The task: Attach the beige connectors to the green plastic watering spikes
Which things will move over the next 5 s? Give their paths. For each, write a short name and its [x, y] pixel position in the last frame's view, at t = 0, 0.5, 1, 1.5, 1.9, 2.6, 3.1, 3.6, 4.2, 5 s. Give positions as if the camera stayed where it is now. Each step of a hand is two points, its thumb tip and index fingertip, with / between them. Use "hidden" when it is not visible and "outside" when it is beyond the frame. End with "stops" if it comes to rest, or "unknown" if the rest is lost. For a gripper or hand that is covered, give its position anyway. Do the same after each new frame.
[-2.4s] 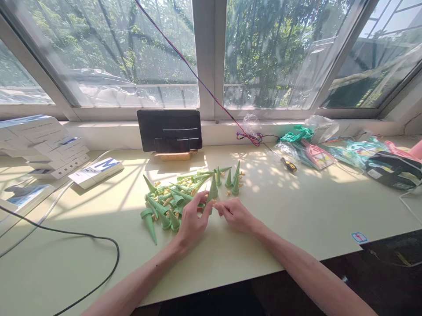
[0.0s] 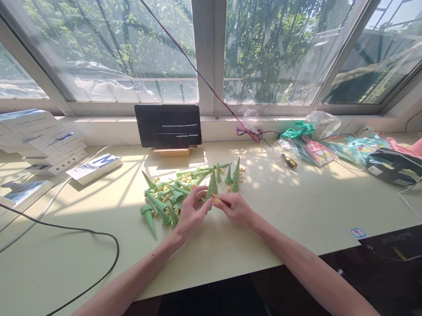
green plastic watering spike: [212, 186] [212, 186] [213, 186] [213, 188] [212, 189] [212, 187] [215, 206] [221, 201] [222, 185] [222, 187]
left hand: [215, 199]/[211, 191] [215, 199]/[212, 191] [214, 200]/[213, 191] [214, 200]/[213, 192] [214, 200]/[212, 192] [213, 198]/[212, 192] [222, 208]/[221, 199] [224, 214]/[226, 214] [227, 228]/[224, 238] [228, 229]/[222, 239]
right hand: [215, 203]/[225, 211] [215, 203]/[228, 211] [214, 202]/[223, 215] [214, 201]/[223, 216] [214, 200]/[223, 216] [221, 190]/[224, 206] [222, 194]/[225, 201] [224, 188]/[231, 198] [225, 178]/[229, 186] [224, 180]/[225, 178]

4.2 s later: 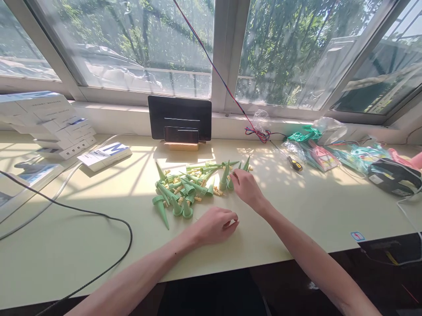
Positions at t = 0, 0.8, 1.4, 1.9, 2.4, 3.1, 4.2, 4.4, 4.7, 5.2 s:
green plastic watering spike: hidden hidden hidden hidden [223, 177] [221, 176] [230, 163] [234, 186] [225, 196] [222, 196]
left hand: [233, 223]/[230, 231] [234, 223]/[228, 232] [232, 223]/[227, 231] [232, 223]/[226, 231] [231, 223]/[226, 231] [229, 222]/[225, 230] [231, 214]/[227, 224] [217, 204]/[224, 212] [220, 194]/[220, 194] [223, 198]/[220, 198]
right hand: [232, 174]/[236, 183] [231, 176]/[232, 175] [224, 183]/[224, 181] [222, 183]/[223, 178] [219, 184]/[222, 177] [218, 184]/[220, 178] [223, 174]/[228, 177] [227, 197]/[236, 204] [220, 207]/[229, 211] [219, 211]/[224, 211]

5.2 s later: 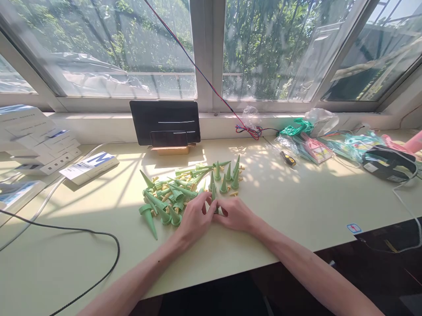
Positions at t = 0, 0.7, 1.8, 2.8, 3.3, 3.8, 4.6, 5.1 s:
green plastic watering spike: [215, 199] [216, 207] [225, 216] [219, 207] [220, 206] [220, 208] [215, 207] [212, 203]
beige connector: hidden [231, 189] [231, 191] [223, 195] [223, 197] [221, 200] [221, 209] [223, 214]
left hand: [215, 201]/[213, 201] [218, 205]/[216, 206] [226, 219]/[228, 217] [219, 206]/[218, 209] [222, 209]/[220, 211] [223, 214]/[223, 214] [219, 209]/[214, 214] [215, 204]/[209, 211]
right hand: [213, 215]/[219, 215] [232, 191]/[233, 194] [232, 195]/[234, 200] [225, 195]/[226, 200] [223, 198]/[223, 204] [222, 200]/[223, 209] [223, 208]/[226, 214] [220, 208]/[231, 219]

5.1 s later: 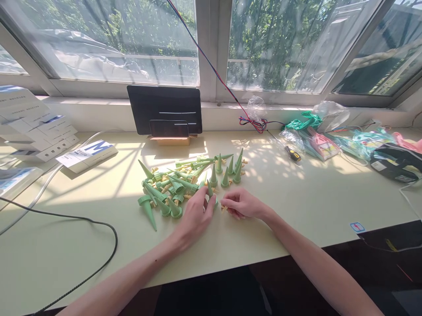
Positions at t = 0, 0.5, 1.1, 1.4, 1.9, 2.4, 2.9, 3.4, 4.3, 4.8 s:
green plastic watering spike: [212, 196] [214, 199] [219, 205] [217, 202] [212, 201] [210, 200] [211, 198] [211, 197] [218, 198] [218, 197]
beige connector: [224, 208] [222, 204] [224, 206] [223, 206] [222, 206] [221, 202] [221, 201] [222, 200] [226, 198] [224, 203]
left hand: [215, 197]/[209, 204] [219, 200]/[214, 204] [223, 203]/[218, 210] [220, 200]/[214, 208] [215, 197]/[210, 207] [213, 194]/[210, 204] [213, 193]/[211, 203] [216, 190]/[209, 199] [229, 210]/[219, 208] [228, 208]/[217, 208]
right hand: [221, 202]/[231, 212] [222, 200]/[224, 207] [223, 204]/[224, 207] [224, 206]/[225, 206] [224, 208]/[223, 209] [223, 203]/[225, 205] [223, 201]/[224, 203] [225, 199]/[225, 202] [229, 195]/[232, 200] [225, 201]/[227, 204]

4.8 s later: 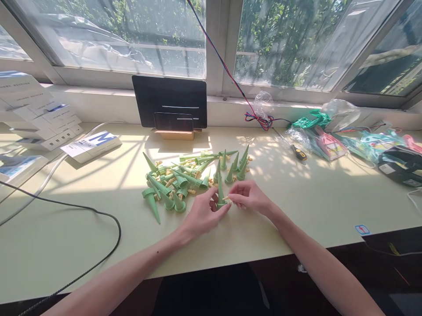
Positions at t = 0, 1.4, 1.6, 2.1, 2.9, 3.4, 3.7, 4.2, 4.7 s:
left hand: [231, 204]/[220, 204] [230, 202]/[220, 200] [230, 201]/[220, 199] [229, 201]/[222, 196] [230, 202]/[219, 199] [227, 202]/[214, 202] [226, 201]/[212, 203] [226, 198]/[219, 194] [225, 196]/[220, 190]

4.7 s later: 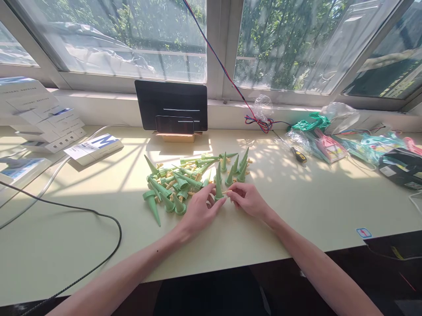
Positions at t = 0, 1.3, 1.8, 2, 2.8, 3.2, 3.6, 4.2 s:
left hand: [225, 198]/[220, 192] [227, 201]/[219, 204] [225, 201]/[220, 200] [225, 201]/[220, 201] [226, 201]/[221, 201] [227, 201]/[217, 206] [226, 201]/[223, 200] [228, 201]/[222, 201]
right hand: [227, 192]/[228, 198] [226, 195]/[234, 206] stops

